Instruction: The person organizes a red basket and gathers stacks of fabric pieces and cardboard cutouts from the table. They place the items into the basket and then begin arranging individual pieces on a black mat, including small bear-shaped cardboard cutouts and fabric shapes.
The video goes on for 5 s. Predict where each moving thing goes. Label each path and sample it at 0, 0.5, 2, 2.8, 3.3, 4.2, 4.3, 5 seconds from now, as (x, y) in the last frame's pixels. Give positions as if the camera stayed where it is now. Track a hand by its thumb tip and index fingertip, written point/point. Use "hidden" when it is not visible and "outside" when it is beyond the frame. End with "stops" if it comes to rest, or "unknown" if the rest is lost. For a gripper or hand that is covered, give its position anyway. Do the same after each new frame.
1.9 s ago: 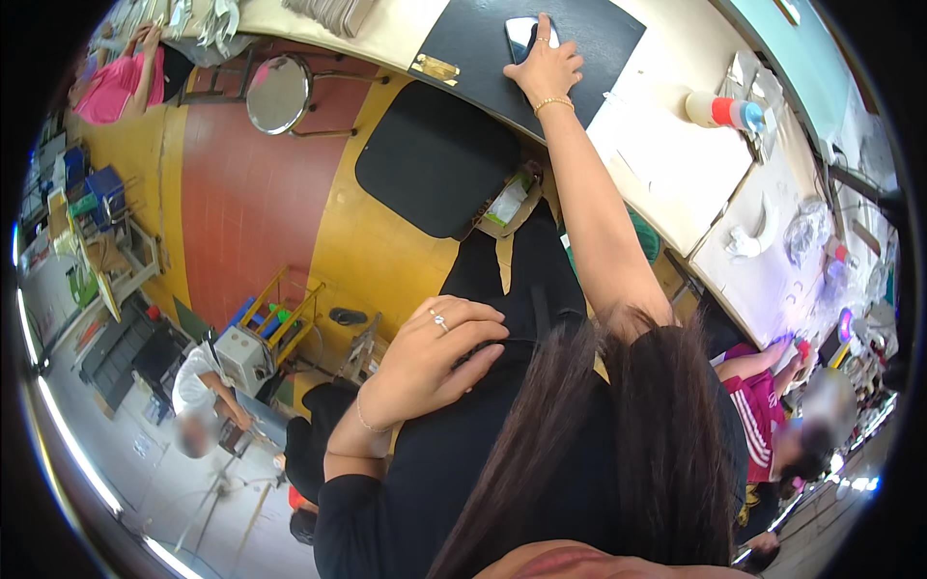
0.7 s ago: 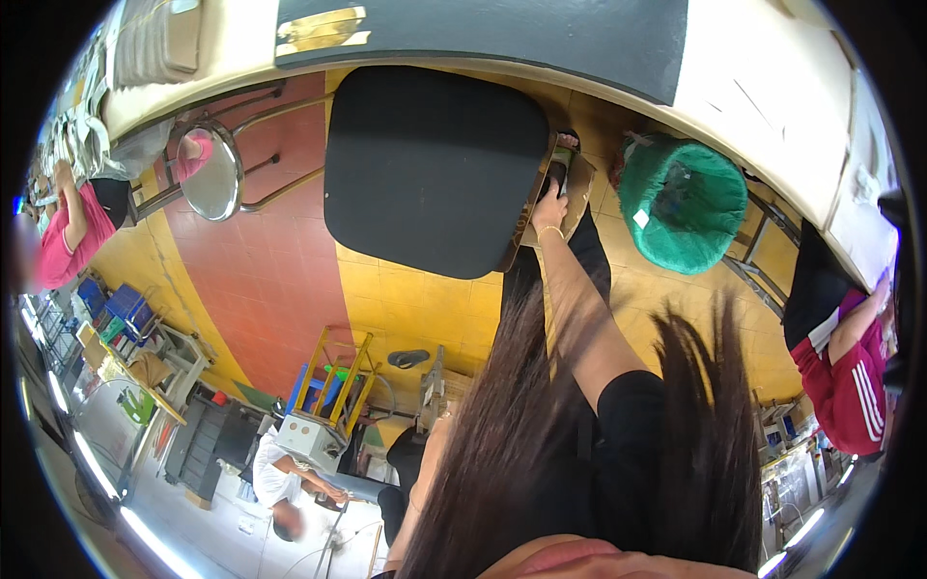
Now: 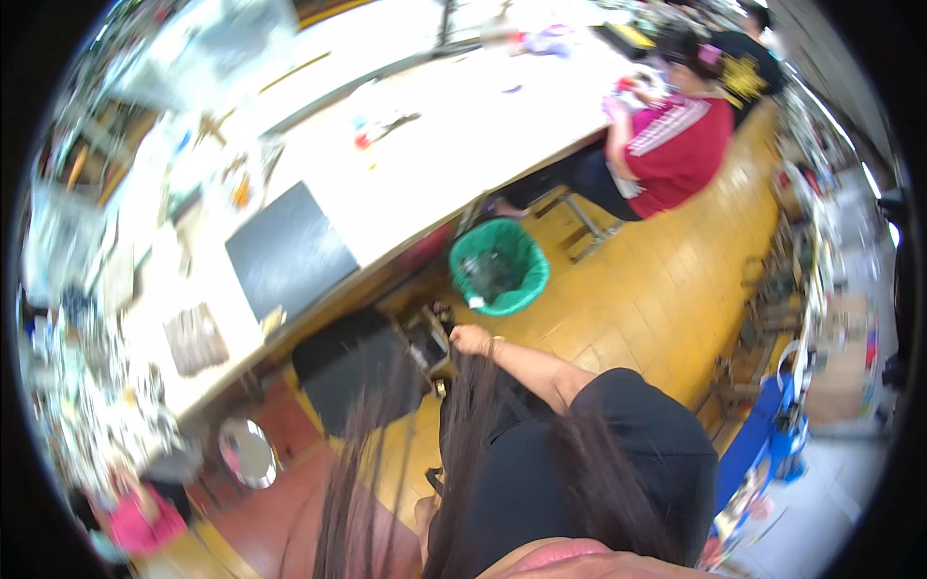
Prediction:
left hand: (432, 487)/(428, 485) (392, 411)/(393, 409) (426, 430)/(425, 434) (436, 429)/(431, 433) (440, 425)/(434, 430) (289, 267)/(263, 256) (290, 258)/(265, 247) (297, 257)/(275, 246)
right hand: (453, 343)/(451, 339) (504, 352)/(502, 350) (506, 364)/(512, 359) (500, 360)/(503, 353) (496, 362)/(500, 355) (464, 330)/(474, 322) (463, 331)/(474, 324) (397, 326)/(397, 323)

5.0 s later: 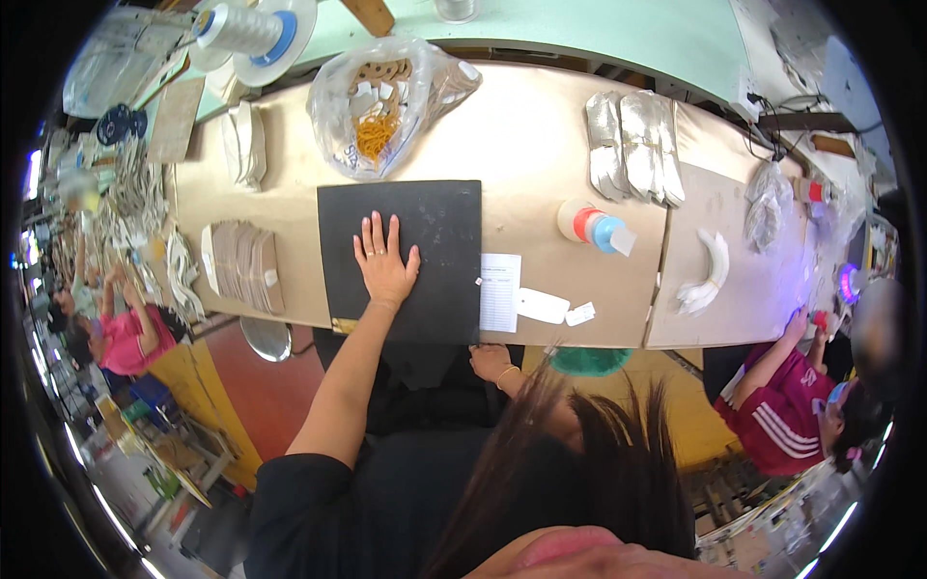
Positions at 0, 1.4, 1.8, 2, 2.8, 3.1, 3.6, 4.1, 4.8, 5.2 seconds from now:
left hand: (414, 247)/(392, 216) (432, 269)/(434, 241) (426, 251)/(423, 225) (423, 243)/(419, 216) (420, 234)/(415, 208) (419, 230)/(414, 203) (425, 229)/(420, 203) (429, 235)/(424, 212) stops
right hand: (472, 353)/(474, 343) (439, 303)/(442, 287) (439, 280)/(444, 264) (438, 280)/(441, 266) (436, 279)/(437, 269) (437, 281)/(438, 274) (580, 331)/(592, 323) (572, 281)/(613, 292) stops

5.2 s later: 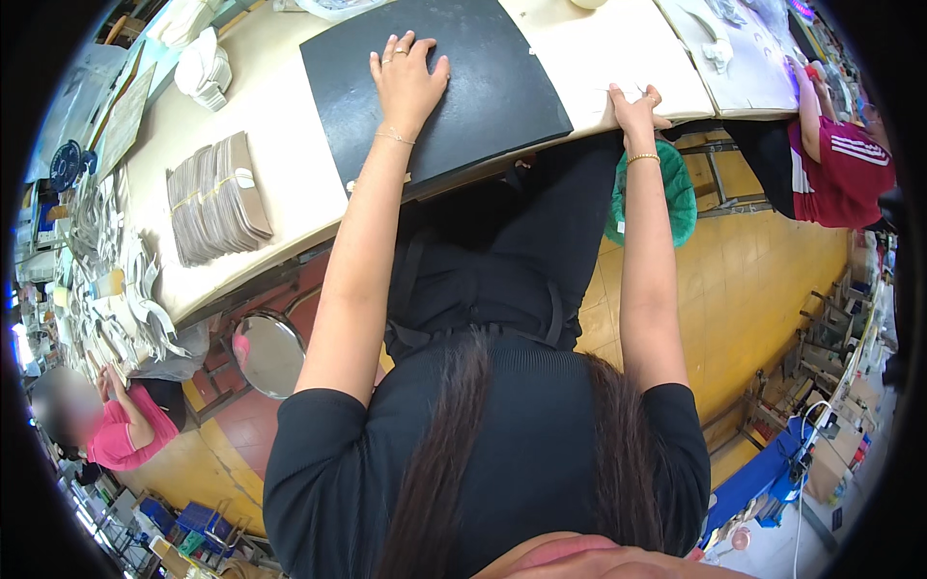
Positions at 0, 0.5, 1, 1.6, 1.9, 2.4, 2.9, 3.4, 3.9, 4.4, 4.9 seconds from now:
left hand: (443, 59)/(431, 41) (437, 59)/(426, 42) (444, 58)/(432, 41) (457, 74)/(447, 57) (457, 84)/(449, 64) (455, 89)/(446, 65) (451, 83)/(444, 66) (460, 92)/(447, 67) (462, 94)/(447, 71) (449, 101)/(438, 73) (430, 97)/(423, 71)
right hand: (607, 81)/(653, 89) (604, 84)/(650, 91) (610, 84)/(657, 90) (626, 105)/(665, 101) (538, 53)/(552, 22) (458, 53)/(452, 38) (568, 146)/(557, 163) (591, 152)/(594, 155) (655, 98)/(657, 104) (658, 101)/(656, 107) (610, 100)/(604, 105)

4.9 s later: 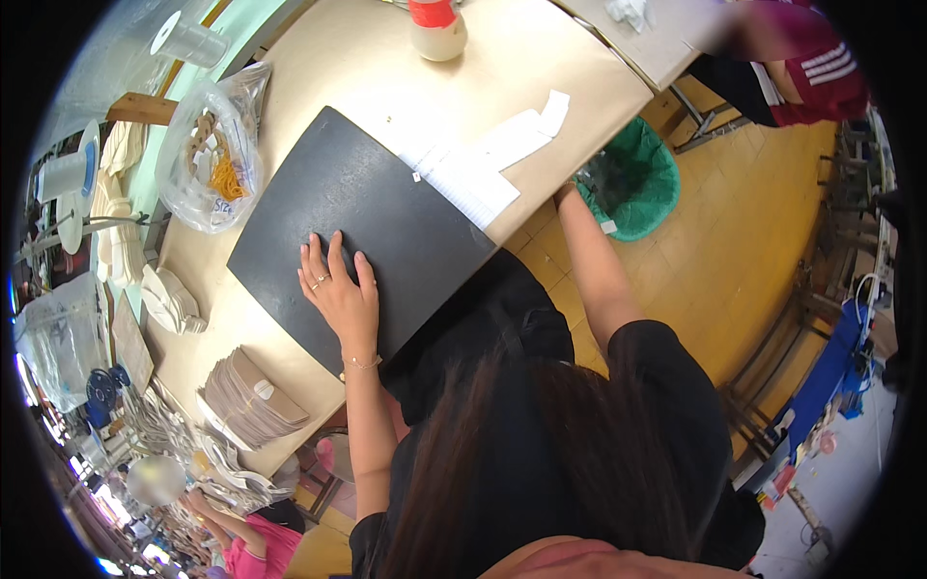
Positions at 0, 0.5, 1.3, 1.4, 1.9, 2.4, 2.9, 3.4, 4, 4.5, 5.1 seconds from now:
red plastic basket: hidden hidden (556, 208) (552, 237) (565, 230) (571, 230) (574, 230) (567, 240) (602, 205) (596, 221) (591, 263)
bin with green liner: (627, 179) (627, 179) (627, 179) (627, 179) (617, 172) (630, 180) (654, 232) (700, 256) stops
left hand: (357, 256)/(336, 235) (353, 248)/(332, 228) (574, 255)/(600, 229) (587, 237)/(607, 206) (584, 237)/(591, 187) (589, 232)/(590, 181) (598, 232)/(601, 179) (581, 220)/(603, 178) (577, 218)/(588, 179) (618, 203)/(623, 163) (645, 271)/(632, 230)
right hand: (535, 115)/(533, 118) (549, 125)/(543, 128) (589, 196)/(597, 214) (589, 202)/(597, 218) (617, 222)/(614, 236) (622, 237)/(614, 241) (649, 265)/(659, 267) (599, 183)/(603, 198) (648, 158)/(654, 177) (662, 204)/(653, 228) (676, 268)/(665, 295)

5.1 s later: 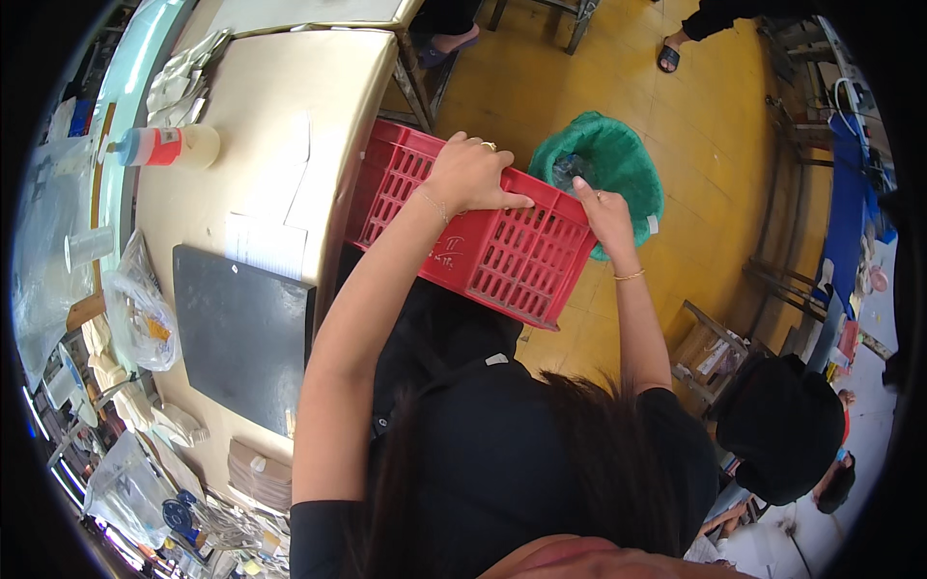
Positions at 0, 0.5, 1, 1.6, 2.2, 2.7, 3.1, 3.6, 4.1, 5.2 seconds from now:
red plastic basket: (466, 232) (479, 238) (480, 236) (526, 254) (682, 300) (640, 172) (576, 139) (580, 147) (500, 120) hidden
bin with green liner: (600, 181) (600, 181) (578, 159) (559, 145) (559, 145) (559, 145) (559, 145) (559, 145) hidden hidden
left hand: (525, 208)/(494, 171) (560, 257)/(524, 216) (561, 260)/(526, 222) (613, 279)/(578, 240) (654, 391)/(649, 347) (583, 308)/(581, 279) (519, 259)/(519, 242) (483, 231)/(487, 214) (183, 572)/outside outside
right hand: (575, 181)/(585, 216) (607, 241)/(603, 248) (588, 235)/(577, 240) (646, 253)/(638, 252) (784, 317)/(791, 307) (757, 219)/(762, 203) (676, 175)/(686, 160) (667, 178)/(679, 169) (506, 82)/(511, 61) (298, 455)/(295, 456)

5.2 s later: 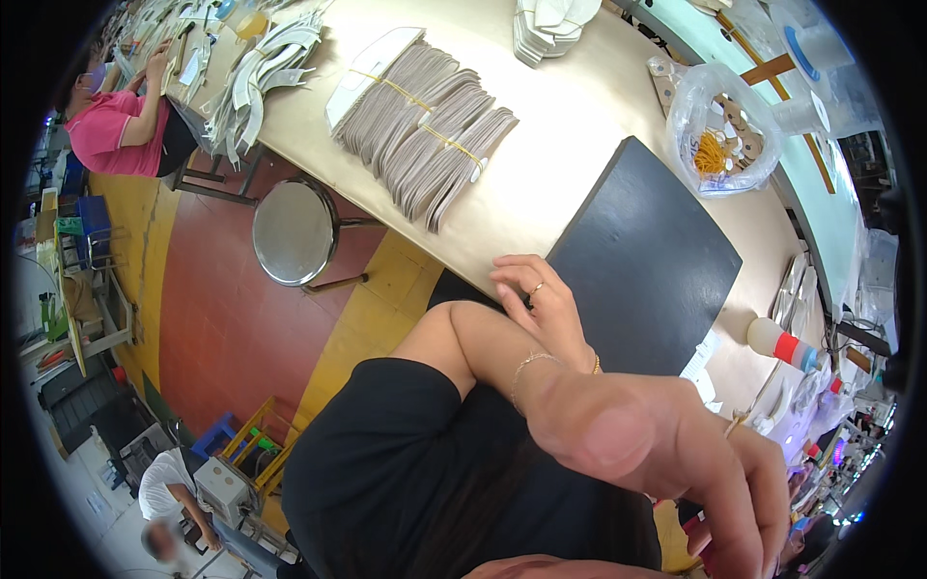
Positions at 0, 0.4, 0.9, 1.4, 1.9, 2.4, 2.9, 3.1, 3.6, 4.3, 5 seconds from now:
thick banded stack of beige fabric pieces: (429, 133) (429, 133) (429, 133) (429, 133) (429, 133) (429, 133) (429, 133) (437, 133) (460, 139) (460, 142) (451, 150)
thin bundle of beige fabric pieces with white face: (371, 74) (371, 74) (371, 74) (371, 74) (370, 77) (341, 59) (364, 90) (373, 88) (395, 99) (407, 96) (392, 94)
left hand: (665, 447)/outside (581, 358)/(733, 569) (518, 389)/(759, 575) (612, 376)/(759, 424) (379, 60)/(363, 72) (361, 59)/(321, 54) (360, 53)/(355, 73) (381, 70)/(371, 88) (399, 86)/(390, 86) (455, 107)/(419, 51) (420, 117)/(429, 66)

